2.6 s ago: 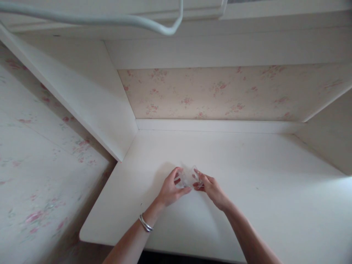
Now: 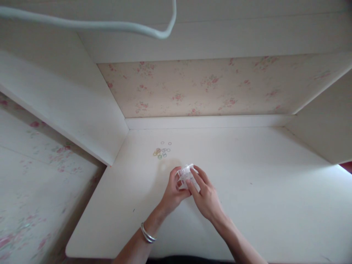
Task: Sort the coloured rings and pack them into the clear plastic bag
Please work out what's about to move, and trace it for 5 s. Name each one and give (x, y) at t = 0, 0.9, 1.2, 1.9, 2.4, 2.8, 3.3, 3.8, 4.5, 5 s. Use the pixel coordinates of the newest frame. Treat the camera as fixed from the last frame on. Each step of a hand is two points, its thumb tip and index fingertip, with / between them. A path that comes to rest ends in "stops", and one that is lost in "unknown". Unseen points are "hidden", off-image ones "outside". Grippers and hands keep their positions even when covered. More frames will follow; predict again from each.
clear plastic box: (183, 178) (190, 191) (194, 183) (191, 178) (199, 189) (196, 183) (196, 184) (196, 188) (231, 165) (256, 162)
clear plastic lid: (190, 176) (191, 189) (195, 182) (191, 177) (199, 189) (196, 182) (197, 184) (197, 187) (231, 164) (256, 161)
left hand: (192, 189)/(182, 170) (186, 179)/(187, 176) (190, 185)/(192, 185) (187, 182)/(186, 194) (193, 189)/(190, 200) (196, 191)/(195, 196) (194, 193)/(190, 205) (197, 196)/(189, 207) (189, 187)/(189, 201) (190, 190)/(188, 201)
right hand: (190, 182)/(189, 169) (200, 178)/(194, 178) (205, 175)/(200, 174) (198, 186)/(193, 189) (206, 180)/(200, 187) (206, 179)/(199, 182) (207, 176)/(198, 176) (206, 177)/(201, 185) (239, 167)/(236, 166) (265, 164)/(266, 164)

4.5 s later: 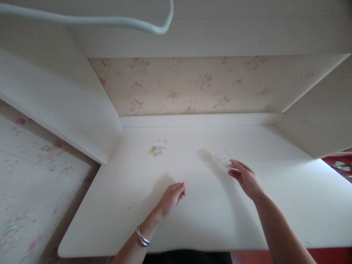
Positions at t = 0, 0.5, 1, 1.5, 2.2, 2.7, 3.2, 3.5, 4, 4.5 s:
clear plastic box: (224, 161) (248, 158) stops
clear plastic lid: (224, 160) (248, 156) stops
bunch of small coloured rings: (157, 150) (157, 150) (157, 150) (158, 148) (187, 157) (185, 165) (182, 163) (179, 162) (180, 164) (180, 165)
left hand: (184, 183)/(183, 196) (185, 186)/(183, 197) (186, 187)/(183, 196) (160, 152)/(157, 148) (190, 161)/(191, 155) (173, 162)/(174, 159) (180, 171)/(183, 165) (168, 168)/(170, 165) (175, 172)/(177, 169) (176, 166)/(178, 165)
right hand: (232, 163)/(229, 162) (255, 159)/(256, 160) (232, 171)/(232, 166) (206, 185)/(202, 184) (207, 187)/(202, 187) (204, 187)/(199, 187) (187, 167)/(183, 161) (189, 162)/(186, 157) (186, 169)/(183, 166) (187, 156)/(185, 155)

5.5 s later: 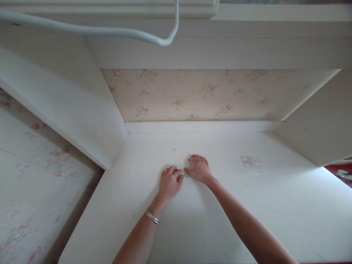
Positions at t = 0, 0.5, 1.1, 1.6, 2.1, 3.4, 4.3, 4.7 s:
left hand: (182, 176)/(183, 172) (185, 178)/(183, 171) (183, 176)/(182, 170) (181, 176)/(182, 170) (177, 173)/(181, 171) (192, 183)/(192, 177) (183, 165)/(186, 163) (184, 180)/(185, 172)
right hand: (186, 169)/(188, 160) (192, 163)/(190, 163) (190, 163)/(188, 160) (190, 179)/(186, 176) (196, 178)/(192, 178) (200, 176)/(197, 175) (196, 169)/(195, 161) (194, 172)/(192, 166)

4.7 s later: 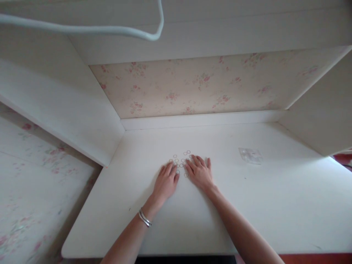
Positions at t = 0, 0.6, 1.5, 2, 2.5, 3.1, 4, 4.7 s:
clear plastic box: (250, 156) (250, 156) (239, 159) (188, 189) (188, 192) (233, 158) stops
clear plastic lid: (250, 155) (250, 155) (239, 157) (188, 188) (188, 191) (233, 156) stops
small yellow ring: hidden hidden hidden hidden hidden (188, 173) (189, 171) (183, 185)
left hand: (178, 174)/(179, 166) (186, 170)/(185, 160) (183, 175)/(182, 167) (187, 196)/(183, 175) (191, 201)/(183, 176) (183, 188)/(184, 181) (176, 177)/(179, 173) (176, 176)/(178, 170)
right hand: (187, 166)/(186, 160) (215, 167)/(210, 166) (238, 161)/(243, 153) (190, 197)/(189, 184) (197, 195)/(195, 184) (233, 160)/(236, 154) (191, 175)/(189, 175) (186, 186)/(183, 187)

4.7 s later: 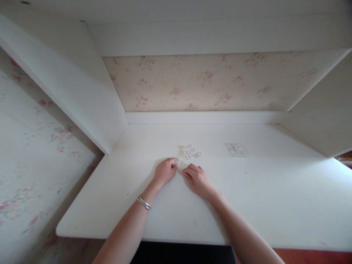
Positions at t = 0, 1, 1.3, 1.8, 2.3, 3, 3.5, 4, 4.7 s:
small green ring: (177, 161) (177, 161) (177, 163) (175, 172) stops
small dark grey ring: (196, 155) (196, 155) (196, 155) (196, 155) (197, 158) (197, 160) (193, 168) (187, 172) (188, 172)
left hand: (177, 165)/(179, 160) (175, 165)/(179, 162) (176, 165)/(177, 166) (175, 169)/(176, 171) stops
right hand: (185, 173)/(183, 175) (184, 173)/(181, 174) (187, 171)/(184, 173) (201, 160)/(199, 161) (199, 163)/(197, 159) (200, 163)/(198, 164) (194, 167)/(192, 169) (190, 172)/(188, 174) (198, 165)/(196, 166)

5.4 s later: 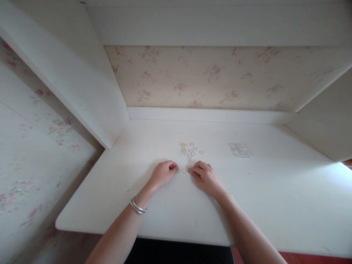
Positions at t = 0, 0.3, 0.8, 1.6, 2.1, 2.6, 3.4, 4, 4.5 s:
small pink ring: hidden hidden hidden (196, 154) (196, 154) (194, 155) (197, 164) (195, 171) (195, 171)
left hand: (177, 168)/(178, 169) (184, 161)/(185, 162) (192, 150)/(191, 152) (191, 167)/(191, 168) (192, 171)/(191, 172) (193, 172)/(190, 174) (173, 162)/(174, 163) stops
right hand: (193, 171)/(189, 172) (203, 161)/(199, 162) (205, 159)/(201, 159) (205, 159)/(201, 159) (204, 159)/(200, 159) (196, 162)/(193, 155) (199, 164)/(196, 165) (198, 168)/(195, 170) (192, 157)/(190, 159)

